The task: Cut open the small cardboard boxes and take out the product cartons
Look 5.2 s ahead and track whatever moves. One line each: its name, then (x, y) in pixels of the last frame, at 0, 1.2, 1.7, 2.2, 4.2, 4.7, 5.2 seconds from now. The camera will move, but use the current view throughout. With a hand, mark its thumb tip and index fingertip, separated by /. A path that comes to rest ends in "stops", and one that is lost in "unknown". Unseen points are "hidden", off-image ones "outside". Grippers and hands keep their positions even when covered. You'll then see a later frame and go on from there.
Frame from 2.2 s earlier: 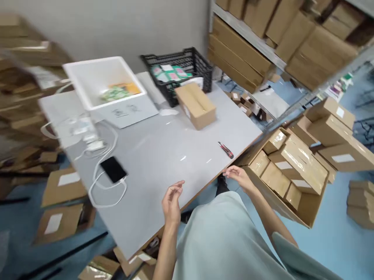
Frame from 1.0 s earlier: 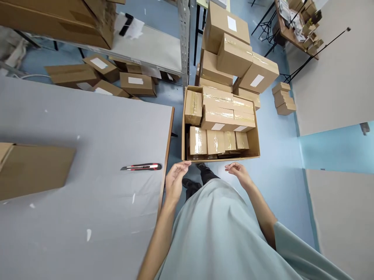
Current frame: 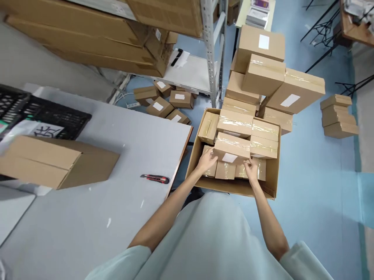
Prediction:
medium taped cardboard box: (232, 148) (117, 203) stops
smallest taped cardboard box: (209, 127) (209, 127) (209, 127) (208, 127) (95, 240) stops
left hand: (217, 157)/(216, 148) (69, 228)/(63, 233) (156, 172)/(157, 166) (207, 141)/(205, 139) unknown

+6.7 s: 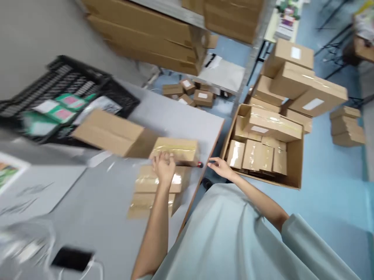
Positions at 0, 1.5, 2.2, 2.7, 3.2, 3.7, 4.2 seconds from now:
medium taped cardboard box: (157, 179) (157, 179) (157, 179) (157, 179) (157, 179) (165, 177) (95, 161)
smallest taped cardboard box: (150, 205) (150, 205) (150, 205) (150, 205) (150, 205) (149, 204) (73, 189)
larger taped cardboard box: (263, 123) (241, 142) outside (138, 238) stops
right hand: (208, 164)/(207, 160) (276, 157)/(277, 149) outside (160, 189)/(169, 176) (173, 148)/(179, 148) (172, 152)/(177, 142) (180, 160)/(174, 140)

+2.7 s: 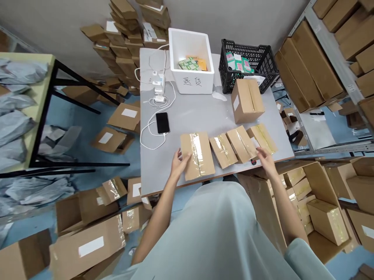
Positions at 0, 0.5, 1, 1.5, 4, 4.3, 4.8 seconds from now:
medium taped cardboard box: (241, 144) (241, 144) (240, 143) (228, 100) stops
smallest taped cardboard box: (223, 150) (223, 150) (222, 148) (212, 102) stops
small oblong taped box with white label: (262, 140) (259, 139) (255, 139) (255, 136) (269, 121) (269, 121) (265, 120)
larger taped cardboard box: (197, 155) (200, 153) (201, 153) (200, 152) (189, 98) stops
left hand: (189, 153)/(180, 147) (198, 155)/(189, 154) (198, 155)/(194, 157) (196, 156)/(194, 156) unknown
right hand: (255, 150)/(255, 148) (266, 137)/(263, 140) (262, 138)/(261, 136) (256, 146)/(264, 134) (232, 120)/(230, 122) (261, 124)/(257, 128) (271, 126)/(269, 128)

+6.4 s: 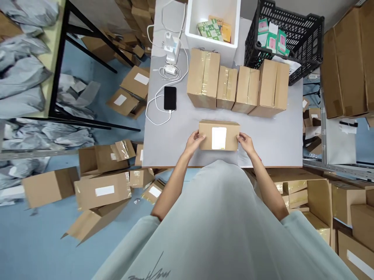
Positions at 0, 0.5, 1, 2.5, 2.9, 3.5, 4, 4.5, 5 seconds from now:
small oblong taped box with white label: (219, 136) (217, 132) (218, 132) (222, 137) (224, 137) (224, 136) (222, 143) stops
left hand: (204, 136)/(201, 130) (203, 141)/(202, 142) (204, 143)/(203, 142) unknown

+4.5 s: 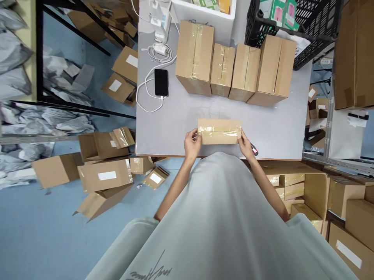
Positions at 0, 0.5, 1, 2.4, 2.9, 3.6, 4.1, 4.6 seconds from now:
small oblong taped box with white label: (220, 131) (218, 134) (221, 131) (209, 129) (208, 132) (217, 131) (234, 135) (220, 130)
left hand: (200, 133)/(199, 128) (213, 146)/(211, 136) (215, 136)/(206, 123) unknown
right hand: (238, 135)/(238, 127) (230, 119)/(227, 120) (239, 129)/(237, 122) (226, 130)/(224, 126) (224, 136)/(220, 132) (234, 135)/(236, 130) (239, 140)/(244, 129) (230, 134)/(229, 125)

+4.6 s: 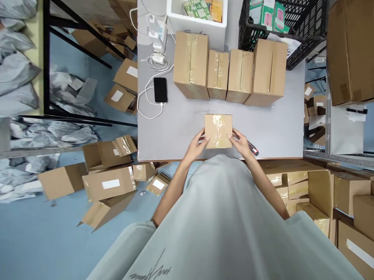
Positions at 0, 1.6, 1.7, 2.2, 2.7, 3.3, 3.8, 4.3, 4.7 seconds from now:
cardboard box with matte tape seam: (269, 71) (269, 71) (269, 71) (267, 70) (274, 79) (302, 80) stops
medium taped cardboard box: (240, 75) (240, 75) (240, 75) (237, 76) (246, 82) (275, 83) stops
smallest taped cardboard box: (217, 74) (217, 74) (217, 74) (214, 74) (223, 79) (254, 80) stops
larger taped cardboard box: (191, 64) (191, 64) (191, 64) (189, 60) (200, 68) (232, 71) stops
red and black utility knife: (252, 147) (252, 147) (252, 147) (252, 147) (252, 147) (252, 147) (252, 147) (246, 143) (254, 130)
left hand: (210, 138)/(207, 128) (195, 131)/(198, 136) (187, 121)/(190, 125) (182, 69)/(177, 69) (192, 81)/(187, 82) (229, 80)/(220, 81) (217, 112)/(204, 104) (210, 138)/(198, 124) (205, 143)/(202, 128)

